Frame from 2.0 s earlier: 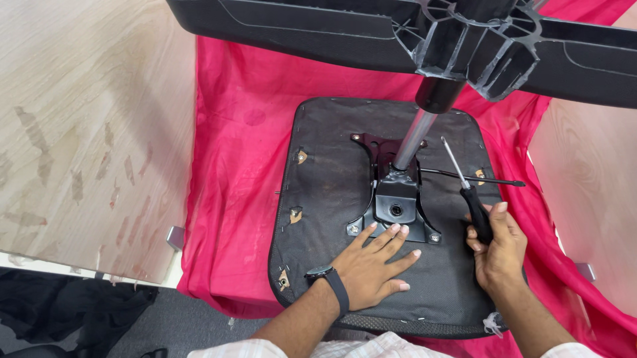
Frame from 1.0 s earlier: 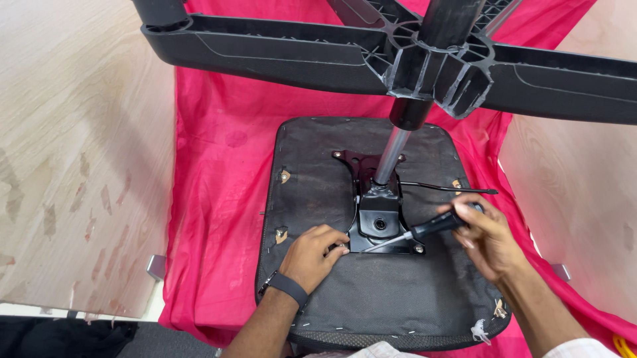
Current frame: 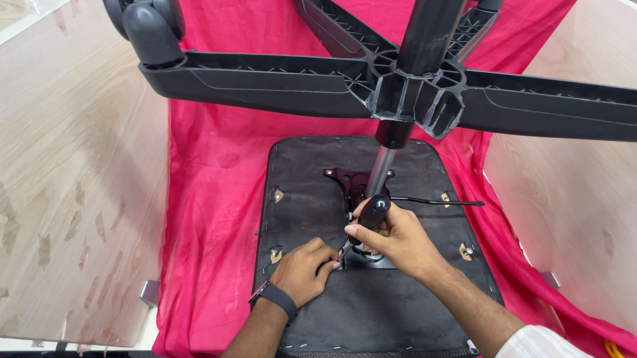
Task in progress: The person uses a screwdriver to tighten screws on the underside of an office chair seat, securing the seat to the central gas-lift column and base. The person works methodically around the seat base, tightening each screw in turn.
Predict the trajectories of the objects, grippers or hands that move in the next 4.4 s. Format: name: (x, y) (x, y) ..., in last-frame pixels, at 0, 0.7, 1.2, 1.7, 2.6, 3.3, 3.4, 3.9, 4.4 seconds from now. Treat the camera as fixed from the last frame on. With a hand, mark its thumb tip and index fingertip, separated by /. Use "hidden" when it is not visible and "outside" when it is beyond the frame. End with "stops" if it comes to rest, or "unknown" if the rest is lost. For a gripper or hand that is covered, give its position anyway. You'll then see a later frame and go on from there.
black-handled screwdriver: (367, 220) (369, 217) (432, 218) (421, 239) (419, 245) (422, 246) (419, 246) stops
left hand: (337, 264)/(335, 262) (335, 265)/(332, 263) (338, 266)/(334, 263) (338, 260)/(332, 249) (339, 247)/(333, 252) (337, 249)/(332, 253) (340, 253)/(332, 250) (338, 252)/(331, 251) (345, 259)/(332, 250)
right hand: (352, 229)/(356, 219) (352, 225)/(360, 211) (410, 213)/(421, 210) (401, 242)/(411, 238) (400, 249)/(417, 240) (410, 261)/(415, 241) (410, 261)/(415, 242) (410, 262)/(414, 243) (404, 260)/(410, 244)

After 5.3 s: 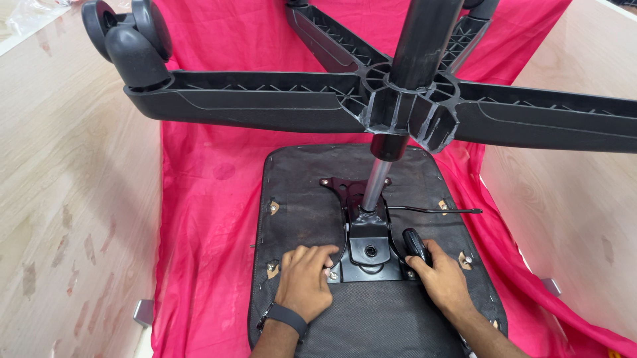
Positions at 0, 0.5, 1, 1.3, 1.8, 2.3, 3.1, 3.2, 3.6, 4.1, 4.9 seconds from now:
black-handled screwdriver: (419, 253) (417, 246) (391, 244) (386, 235) (370, 230) (367, 233) (361, 231) (363, 233) (361, 230) (358, 239) (371, 255)
left hand: (324, 273)/(336, 251) (332, 279)/(336, 259) (333, 279)/(333, 265) (337, 276)/(334, 265) (333, 278)/(333, 265) (335, 277)/(334, 273) stops
right hand: (410, 257)/(418, 248) (404, 246)/(413, 238) (378, 246)/(377, 233) (385, 216)/(385, 214) (360, 236)/(368, 217) (357, 239)/(364, 221) (348, 244)/(352, 225) (348, 244)/(353, 225) (342, 251)/(353, 242) (335, 258)/(342, 245) (350, 271)/(349, 261)

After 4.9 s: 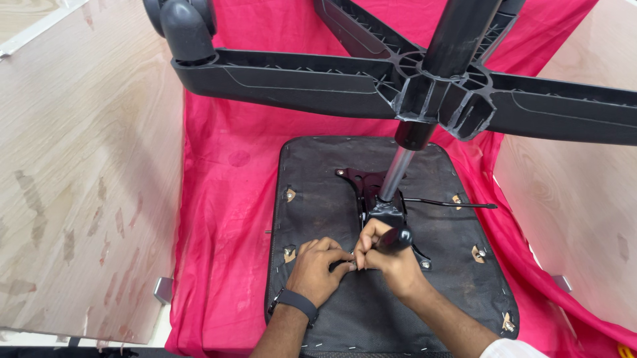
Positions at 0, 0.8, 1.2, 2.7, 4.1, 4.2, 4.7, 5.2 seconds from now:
black-handled screwdriver: (389, 243) (368, 225) (376, 228) (381, 232) (367, 222) (366, 223) (371, 223) (372, 218)
left hand: (353, 266)/(349, 259) (348, 261)/(347, 257) (351, 265)/(347, 260) (352, 263)/(350, 259) (356, 263)/(353, 259) (357, 262)/(353, 259) (363, 250)/(355, 252) (365, 251)/(355, 250)
right hand: (367, 258)/(367, 248) (339, 249)/(353, 240) (343, 243)/(357, 241) (348, 259)/(357, 259) (351, 232)/(360, 199) (356, 233)/(358, 205) (363, 226)/(365, 206) (367, 215)/(369, 194)

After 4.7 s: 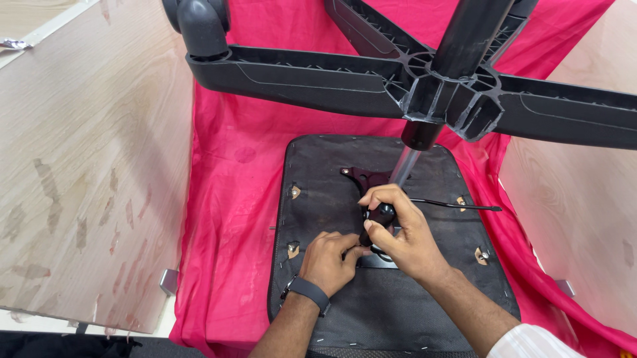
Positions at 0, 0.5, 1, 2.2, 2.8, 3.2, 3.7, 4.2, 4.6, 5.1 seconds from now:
left hand: (368, 248)/(359, 250) (370, 249)/(360, 247) (373, 251)/(358, 244) (382, 236)/(365, 229) (376, 236)/(365, 227) (380, 236)/(359, 231) (368, 238)/(365, 227) (375, 232)/(371, 218) (380, 236)/(371, 214) (382, 247)/(368, 223)
right hand: (369, 223)/(371, 203) (373, 213)/(376, 192) (362, 222)/(375, 182) (366, 217)/(368, 196) (366, 215)/(373, 185) (361, 218)/(371, 192) (364, 220)/(371, 192) (366, 219)/(371, 188) (367, 214)/(386, 172) (370, 215)/(379, 177)

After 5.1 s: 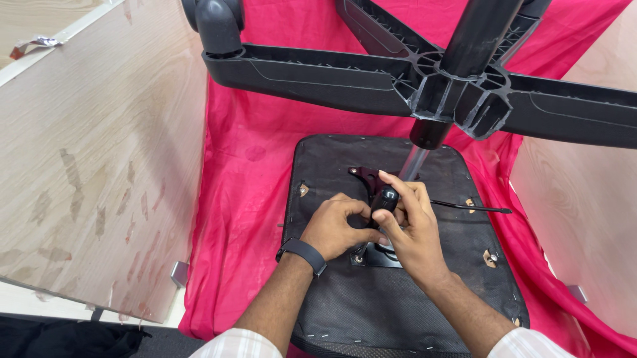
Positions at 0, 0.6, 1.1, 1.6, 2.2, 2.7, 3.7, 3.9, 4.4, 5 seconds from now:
left hand: (386, 243)/(372, 220) (381, 228)/(372, 216) (384, 233)/(376, 209) (381, 234)/(369, 219) (377, 234)/(359, 223) (384, 236)/(376, 217) (389, 234)/(363, 222) (386, 231)/(383, 217) (387, 238)/(361, 226) (385, 233)/(365, 225)
right hand: (373, 212)/(383, 175) (371, 212)/(385, 183) (386, 196)/(382, 181) (373, 204)/(382, 174) (359, 208)/(361, 185) (374, 206)/(381, 180) (379, 208)/(386, 179) (382, 207)/(382, 182) (370, 214)/(382, 176) (369, 215)/(386, 176)

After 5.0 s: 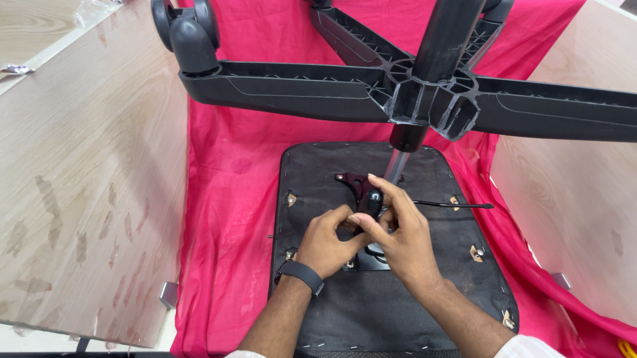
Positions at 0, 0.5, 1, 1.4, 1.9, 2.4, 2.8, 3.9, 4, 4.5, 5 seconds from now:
left hand: (375, 235)/(354, 229) (376, 237)/(359, 230) (373, 240)/(368, 225) (378, 239)/(353, 234) (375, 240)/(355, 236) (369, 237)/(361, 224) (374, 239)/(351, 232) (376, 235)/(368, 225) (377, 235)/(373, 226) (378, 238)/(364, 228) (373, 231)/(368, 213)
right hand: (357, 219)/(370, 179) (346, 223)/(363, 184) (365, 218)/(369, 189) (364, 217)/(385, 175) (356, 218)/(367, 185) (361, 213)/(369, 188) (362, 207)/(367, 185) (359, 222)/(374, 190) (365, 218)/(374, 185) (364, 210)/(372, 182) (370, 205)/(370, 174)

